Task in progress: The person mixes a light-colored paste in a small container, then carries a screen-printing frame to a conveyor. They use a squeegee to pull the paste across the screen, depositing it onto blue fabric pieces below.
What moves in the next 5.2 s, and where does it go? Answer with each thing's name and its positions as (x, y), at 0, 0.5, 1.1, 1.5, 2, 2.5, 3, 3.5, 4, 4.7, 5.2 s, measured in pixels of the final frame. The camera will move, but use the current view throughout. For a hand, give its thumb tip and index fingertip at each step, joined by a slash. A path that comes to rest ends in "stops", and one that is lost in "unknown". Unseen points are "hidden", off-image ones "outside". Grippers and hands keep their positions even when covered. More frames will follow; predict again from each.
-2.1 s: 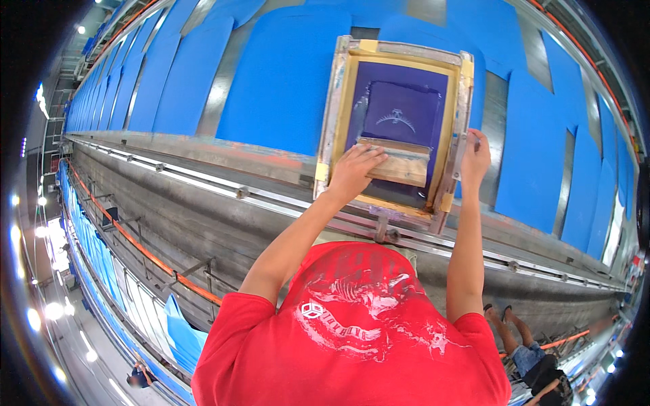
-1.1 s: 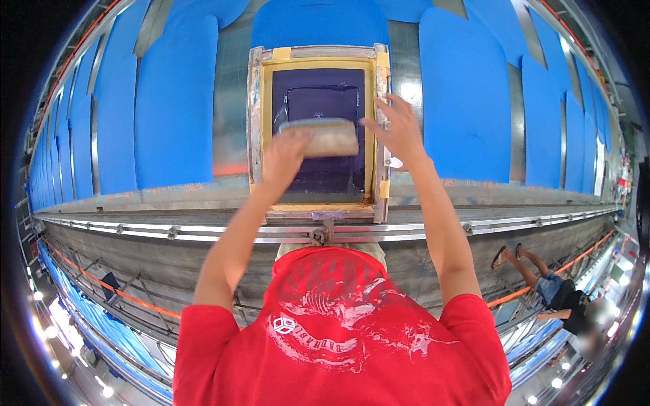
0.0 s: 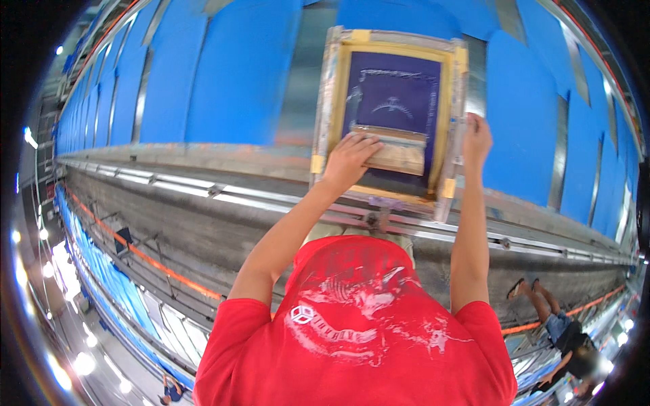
wooden screen-printing frame with purple mesh: (390, 120) (261, 101) (262, 107) (250, 106) (250, 106) (232, 103) (189, 112) (182, 111) (182, 111) (168, 109) (140, 121)
wooden squeegee: (387, 151) (261, 134) (249, 148) (267, 68) (256, 131) (227, 132) (177, 141) (185, 101) (184, 129) (161, 133) (134, 140)
left hand: (363, 163)/(379, 143) (242, 151)/(250, 130) (232, 156)/(242, 140) (248, 79)/(261, 69) (242, 139)/(250, 124) (215, 143)/(218, 126) (169, 152)/(172, 138) (175, 109)/(182, 99) (178, 136)/(182, 124) (158, 145)/(156, 131) (130, 150)/(130, 138)
right hand: (468, 115)/(469, 113) (325, 90)/(327, 88) (321, 99)/(328, 95) (280, 80)/(286, 68) (281, 132)/(288, 112) (287, 79)/(294, 76) (220, 99)/(224, 97) (186, 101)/(192, 87) (195, 139)/(191, 124) (184, 88)/(193, 86) (151, 109)/(155, 108)

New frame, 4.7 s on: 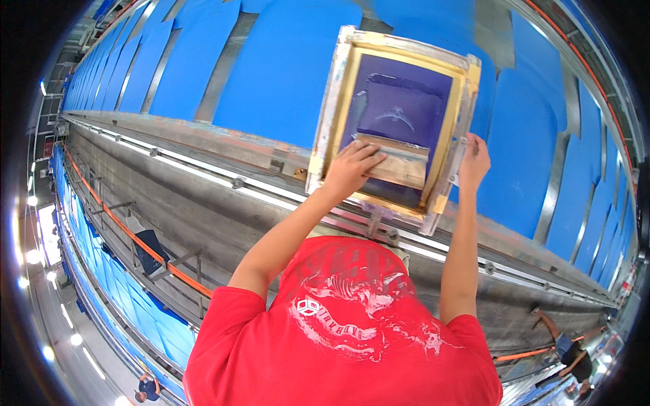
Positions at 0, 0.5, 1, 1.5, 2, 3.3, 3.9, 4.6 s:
wooden screen-printing frame with purple mesh: (394, 126) (283, 104) (280, 102) (280, 102) (286, 106) (279, 97) (279, 97) (286, 95)
wooden squeegee: (390, 161) (272, 133) (280, 106) (277, 120) (274, 127) (283, 93) (271, 125) (273, 124)
left hand: (366, 171)/(383, 154) (252, 145)/(266, 127) (260, 109)/(274, 100) (261, 120)/(274, 111) (259, 133)/(270, 120) (261, 95)/(275, 86) (255, 124)/(268, 115) (254, 128)/(264, 115)
right hand: (469, 135)/(468, 134) (346, 104)/(348, 105) (314, 93)/(328, 86) (294, 136)/(295, 118) (353, 101)/(358, 101) (297, 93)/(316, 77) (287, 141)/(292, 121) (352, 95)/(357, 96)

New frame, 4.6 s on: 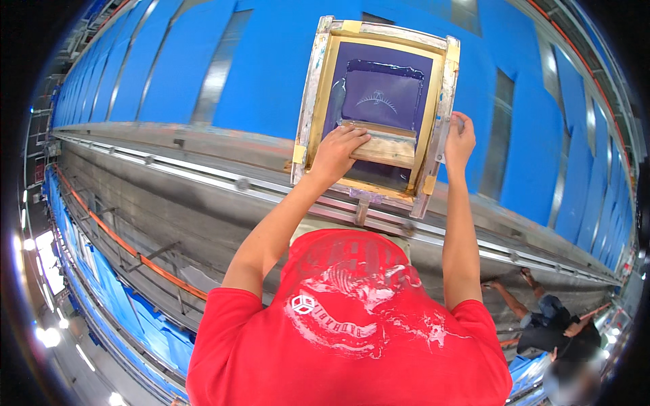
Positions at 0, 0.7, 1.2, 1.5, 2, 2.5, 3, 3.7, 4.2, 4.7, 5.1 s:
wooden screen-printing frame with purple mesh: (377, 114) (372, 117) (375, 113) (375, 113) (378, 115) (366, 101) (358, 105) (361, 104) (358, 106) (268, 77) (230, 82)
wooden squeegee: (377, 145) (360, 167) (389, 79) (369, 137) (375, 145) (367, 141) (343, 164) (361, 110) (357, 134) (258, 109) (211, 110)
left hand: (351, 150)/(366, 134) (337, 170)/(355, 157) (363, 81)/(377, 73) (346, 133)/(363, 127) (350, 155)/(367, 139) (344, 151)/(361, 130) (316, 171)/(336, 153) (337, 106)/(354, 99) (330, 140)/(350, 124) (238, 124)/(248, 101) (192, 124)/(202, 105)
right hand: (454, 115)/(454, 115) (445, 127)/(445, 125) (404, 99)/(407, 82) (392, 156)/(393, 134) (453, 124)/(452, 122) (452, 118)/(450, 115) (439, 120)/(439, 117) (384, 132)/(385, 109) (439, 120)/(441, 116) (351, 68)/(352, 67) (291, 69)/(295, 69)

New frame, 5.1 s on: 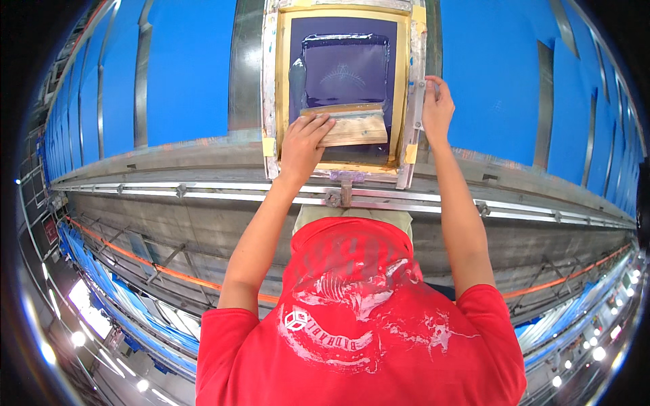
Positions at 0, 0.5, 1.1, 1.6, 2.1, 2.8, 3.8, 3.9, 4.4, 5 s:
wooden squeegee: (344, 126) (347, 84) (346, 125) (340, 153) (338, 108) (338, 159) (337, 104) (338, 103) (345, 61) (346, 107)
left hand: (319, 143)/(333, 122) (316, 95)/(335, 76) (319, 129)/(335, 114) (309, 165)/(327, 143) (308, 118)/(325, 100) (312, 168)/(329, 149) (311, 119)/(322, 97) (311, 121)/(322, 97) (319, 69)/(331, 53) (323, 111)/(337, 97)
right hand: (429, 83)/(426, 81) (388, 74)/(394, 52) (372, 140)/(369, 113) (355, 101)/(349, 81) (405, 67)/(404, 54) (428, 81)/(428, 74) (431, 76)/(426, 72) (435, 80)/(431, 76) (429, 80)/(433, 72) (380, 121)/(372, 100)

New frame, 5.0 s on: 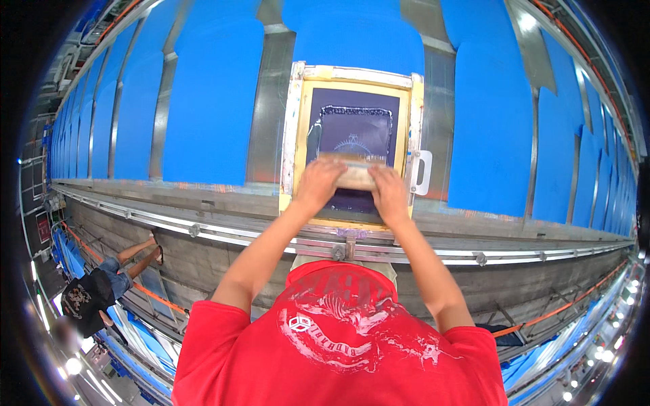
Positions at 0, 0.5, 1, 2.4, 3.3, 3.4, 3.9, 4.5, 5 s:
wooden screen-printing frame with purple mesh: (351, 150) (350, 147) (250, 141) (215, 147) (166, 147) (153, 149) (150, 153) stops
wooden squeegee: (351, 174) (351, 179) (250, 178) (213, 171) (167, 174) (155, 177) (150, 192) (151, 142) (150, 171)
left hand: (332, 176)/(344, 165) (331, 190)/(344, 173) (238, 192)/(240, 173) (202, 175)/(209, 166) (162, 188)/(161, 172) (151, 191)/(151, 175) (144, 201)/(144, 188) (145, 146)/(147, 137) (144, 178)/(146, 167)
right hand: (378, 185)/(372, 168) (424, 141)/(425, 138) (312, 124)/(317, 121) (233, 179)/(225, 163) (195, 133)/(201, 130) (181, 138)/(187, 136) (175, 142)/(182, 139) (160, 148)/(156, 135) (176, 142)/(182, 136)

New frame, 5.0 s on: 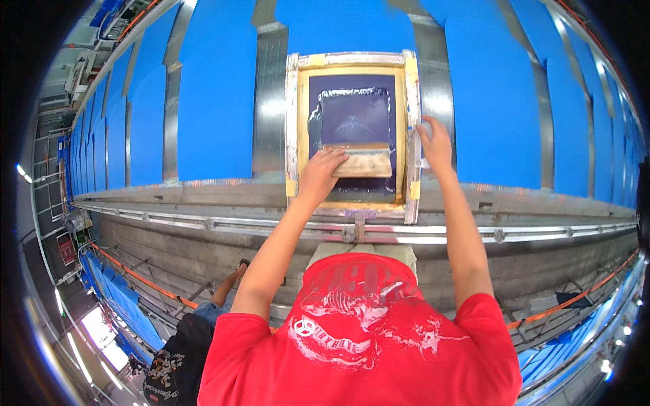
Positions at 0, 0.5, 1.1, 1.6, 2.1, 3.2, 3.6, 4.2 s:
wooden screen-printing frame with purple mesh: (351, 136) (321, 128) stops
wooden squeegee: (354, 162) (328, 160) (320, 188) (315, 88) (322, 159) (319, 167) (316, 159) (320, 142)
left hand: (335, 173)/(345, 155) (316, 179)/(322, 158) (295, 201)/(309, 179) (294, 101)/(306, 87) (300, 166)/(312, 150) (298, 185)/(308, 163) (298, 175)/(308, 159) (299, 146)/(312, 132)
right hand: (419, 126)/(426, 121) (405, 105)/(407, 102) (396, 114)/(396, 113) (338, 94)/(337, 79) (357, 160)/(362, 135) (390, 118)/(390, 115) (387, 124)/(392, 115) (347, 152)/(342, 133)

